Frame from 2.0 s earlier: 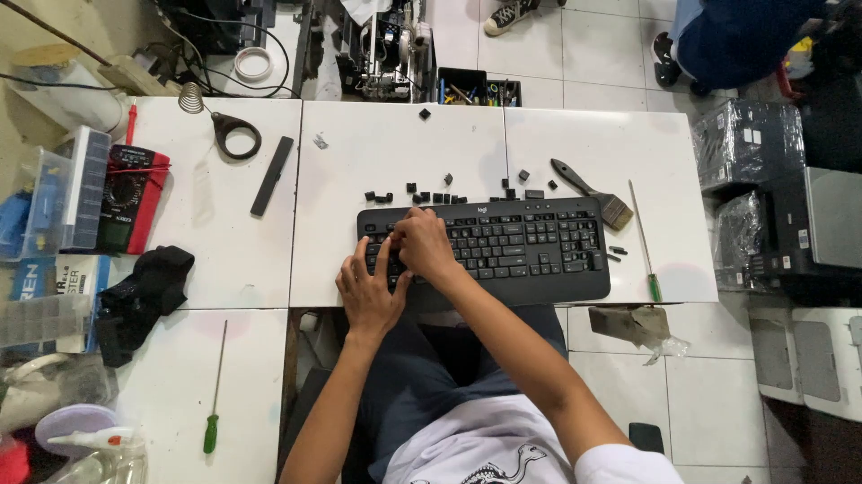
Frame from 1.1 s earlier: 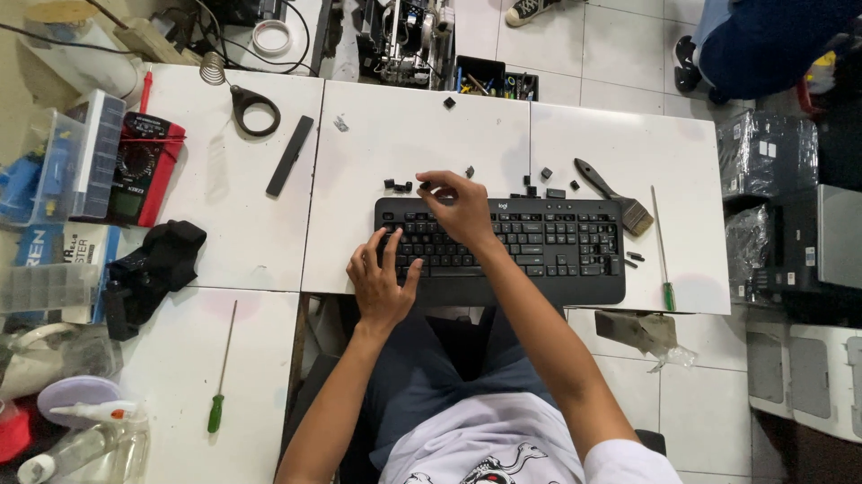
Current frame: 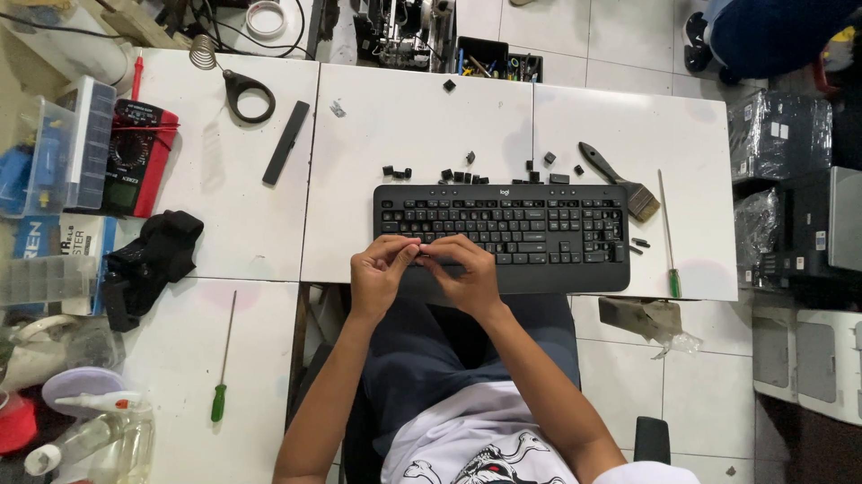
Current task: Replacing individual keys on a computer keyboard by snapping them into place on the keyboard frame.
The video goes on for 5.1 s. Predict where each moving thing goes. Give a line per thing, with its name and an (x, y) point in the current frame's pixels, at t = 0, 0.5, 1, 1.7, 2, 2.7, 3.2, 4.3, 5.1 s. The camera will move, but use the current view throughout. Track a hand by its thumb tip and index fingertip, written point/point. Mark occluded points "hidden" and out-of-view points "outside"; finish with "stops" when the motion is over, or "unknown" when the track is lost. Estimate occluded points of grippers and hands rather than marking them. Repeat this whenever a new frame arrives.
black keycap: (420, 251) (423, 268) (464, 231) (475, 210) hidden hidden hidden hidden hidden
black keycap: (446, 175) (446, 175) (446, 175) (446, 175) (446, 175) (447, 176) (429, 196) (458, 241) (461, 213)
left hand: (418, 246)/(417, 239) (428, 256)/(422, 253) (429, 251)/(427, 248) (427, 251)/(426, 249) (427, 253)/(426, 250) (409, 246)/(411, 248) (408, 245)/(409, 238) (443, 268)/(440, 255) (434, 261)/(435, 252)
right hand: (421, 259)/(421, 247) (427, 276)/(426, 263) (470, 236)/(463, 225) (479, 218)/(473, 215) (477, 219)/(475, 217) (448, 174)/(444, 168) (448, 194)/(437, 178) (457, 240)/(456, 226) (463, 220)/(462, 206)

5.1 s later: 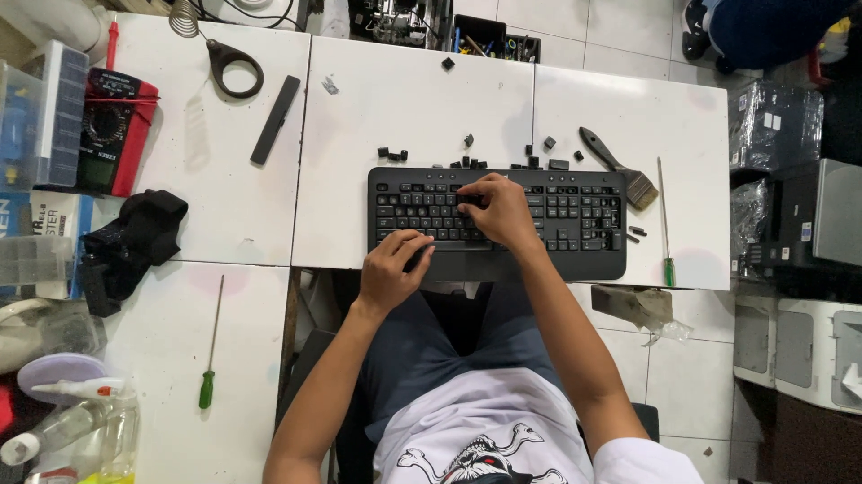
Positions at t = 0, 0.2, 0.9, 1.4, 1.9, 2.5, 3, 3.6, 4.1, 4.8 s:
long green-handled screwdriver: (665, 223) (665, 223) (665, 223) (665, 223) (664, 223) (559, 216) (489, 252) (495, 238) (479, 257) (469, 262)
black keycap: (462, 199) (462, 200) (499, 227) (466, 259) hidden hidden hidden hidden hidden hidden
left hand: (431, 247)/(432, 239) (430, 247)/(433, 239) (428, 245)/(431, 238) (469, 271)/(468, 251) (407, 222)/(407, 216) (429, 218)/(428, 200) (436, 218)/(436, 200) (436, 217)/(436, 197) (439, 207)/(440, 198) (432, 206)/(435, 200)
right hand: (461, 206)/(460, 192) (463, 206)/(461, 190) (499, 233)/(498, 218) (472, 269)/(473, 246) (656, 267)/(672, 256) (592, 272)/(585, 240) (521, 296)/(506, 265) (514, 254)/(502, 240) (501, 310)/(492, 273) (482, 307)/(478, 277)

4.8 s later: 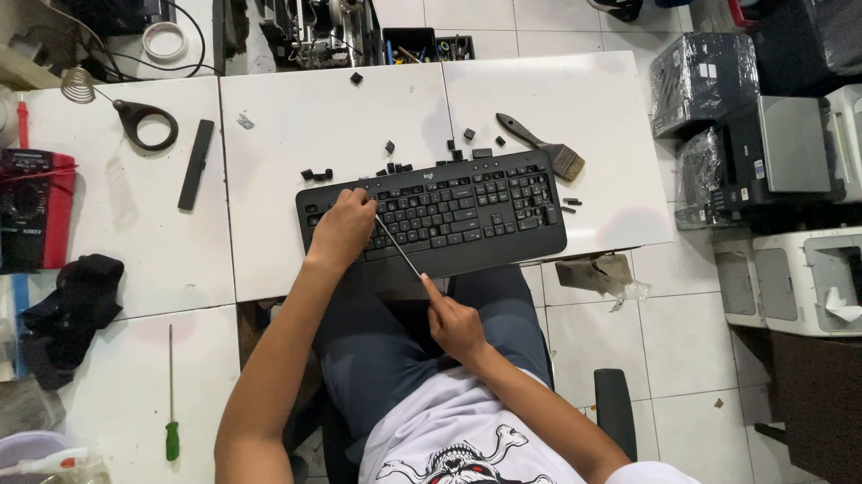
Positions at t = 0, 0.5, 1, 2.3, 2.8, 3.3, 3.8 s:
long green-handled screwdriver: (409, 263) (416, 261) (428, 253) (454, 238) (621, 157) (617, 162) (617, 162)
black keycap: hidden hidden (374, 212) (371, 210) (443, 215) (517, 219) (563, 209)
left hand: (367, 216)/(369, 210) (372, 215)/(371, 209) (370, 217)/(370, 207) (375, 217)/(376, 203) (462, 225)/(464, 212) (518, 226)/(520, 210) (521, 231)/(528, 215)
right hand: (433, 304)/(421, 277) (443, 302)/(430, 273) (455, 286)/(440, 257) (475, 274)/(465, 249) (624, 184)/(622, 177) (590, 191)/(597, 177) (556, 206)/(563, 194)

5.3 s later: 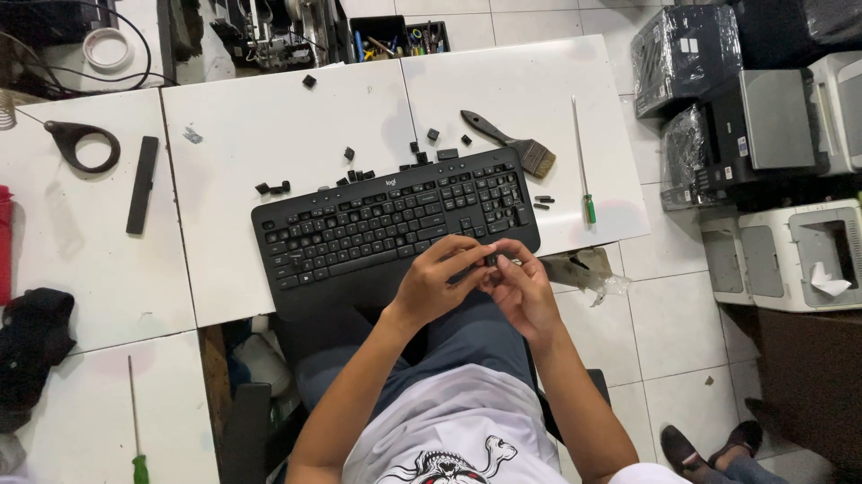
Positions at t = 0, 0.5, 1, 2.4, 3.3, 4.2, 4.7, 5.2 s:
black keycap: (492, 258) (475, 270) (477, 278) (499, 202) (499, 205) hidden hidden hidden
left hand: (485, 266)/(493, 244) (474, 279)/(488, 269) (475, 270)/(479, 291) (473, 260)/(479, 251) (469, 260)/(475, 250) (300, 273)/(285, 244) (313, 265)/(306, 250) (344, 259)/(339, 245)
right hand: (502, 262)/(496, 247) (477, 284)/(480, 266) (479, 286)/(475, 273) (502, 207)/(497, 203) (500, 207)/(497, 200) (496, 218)/(492, 204) (416, 264)/(407, 255) (345, 262)/(336, 254)

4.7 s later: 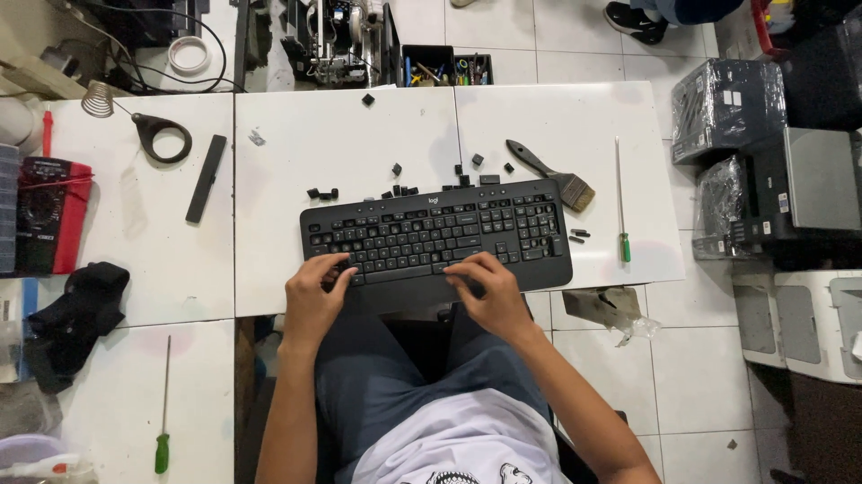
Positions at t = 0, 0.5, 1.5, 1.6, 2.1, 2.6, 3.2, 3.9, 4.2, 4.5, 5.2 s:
black keycap: hidden (378, 263) (373, 232) (374, 231) hidden hidden hidden hidden hidden hidden hidden
black keycap: (396, 169) (396, 169) (396, 169) (396, 169) (396, 169) (396, 169) (396, 169) (396, 163) (394, 164) (415, 218) (380, 263)
left hand: (353, 270)/(348, 255) (383, 268)/(379, 253) (362, 250)/(359, 235) (361, 251)/(360, 236) (362, 255)/(364, 237) (363, 257)/(364, 234) (362, 254)/(363, 234) (368, 252)/(365, 231) (355, 248)/(359, 229) (319, 245)/(326, 229) (369, 268)/(369, 256)
right hand: (452, 281)/(445, 270) (384, 270)/(377, 261) (379, 237)/(373, 227) (376, 239)/(372, 226) (378, 232)/(374, 229) (380, 234)/(377, 236) (377, 230)/(374, 233) (398, 171)/(393, 156) (391, 174)/(389, 157) (416, 229)/(410, 210) (389, 273)/(382, 247)

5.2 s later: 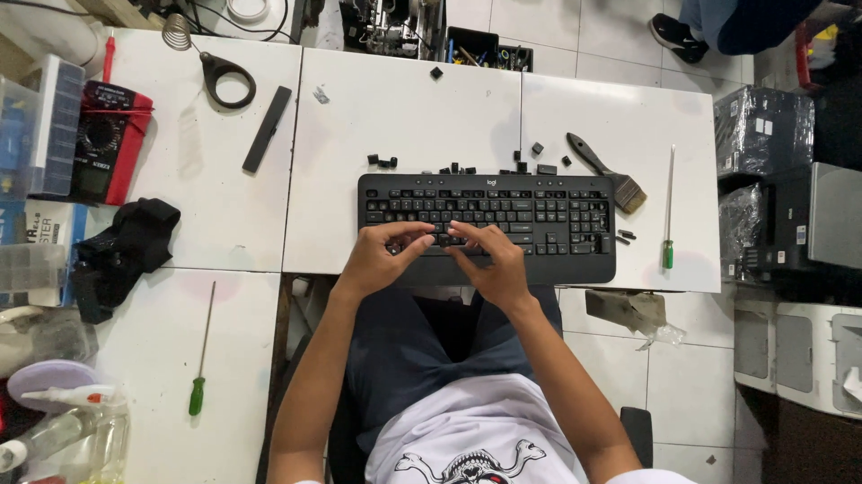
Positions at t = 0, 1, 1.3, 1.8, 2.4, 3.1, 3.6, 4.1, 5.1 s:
black keycap: (443, 238) hidden hidden hidden (478, 270) (487, 240) (489, 239) (488, 241) hidden
left hand: (433, 241)/(434, 229) (416, 230)/(417, 222) (410, 231)/(413, 223) (473, 250)/(478, 240) (471, 275)/(475, 263) (460, 257)/(464, 245) (457, 255)/(461, 243) stops
right hand: (448, 249)/(450, 222) (453, 233)/(451, 210) (653, 230)/(666, 213) (650, 246)/(664, 231) (481, 280)/(477, 267) (489, 246)/(486, 236) (490, 247)/(488, 237) (491, 247)/(489, 238) (545, 182)/(540, 176)

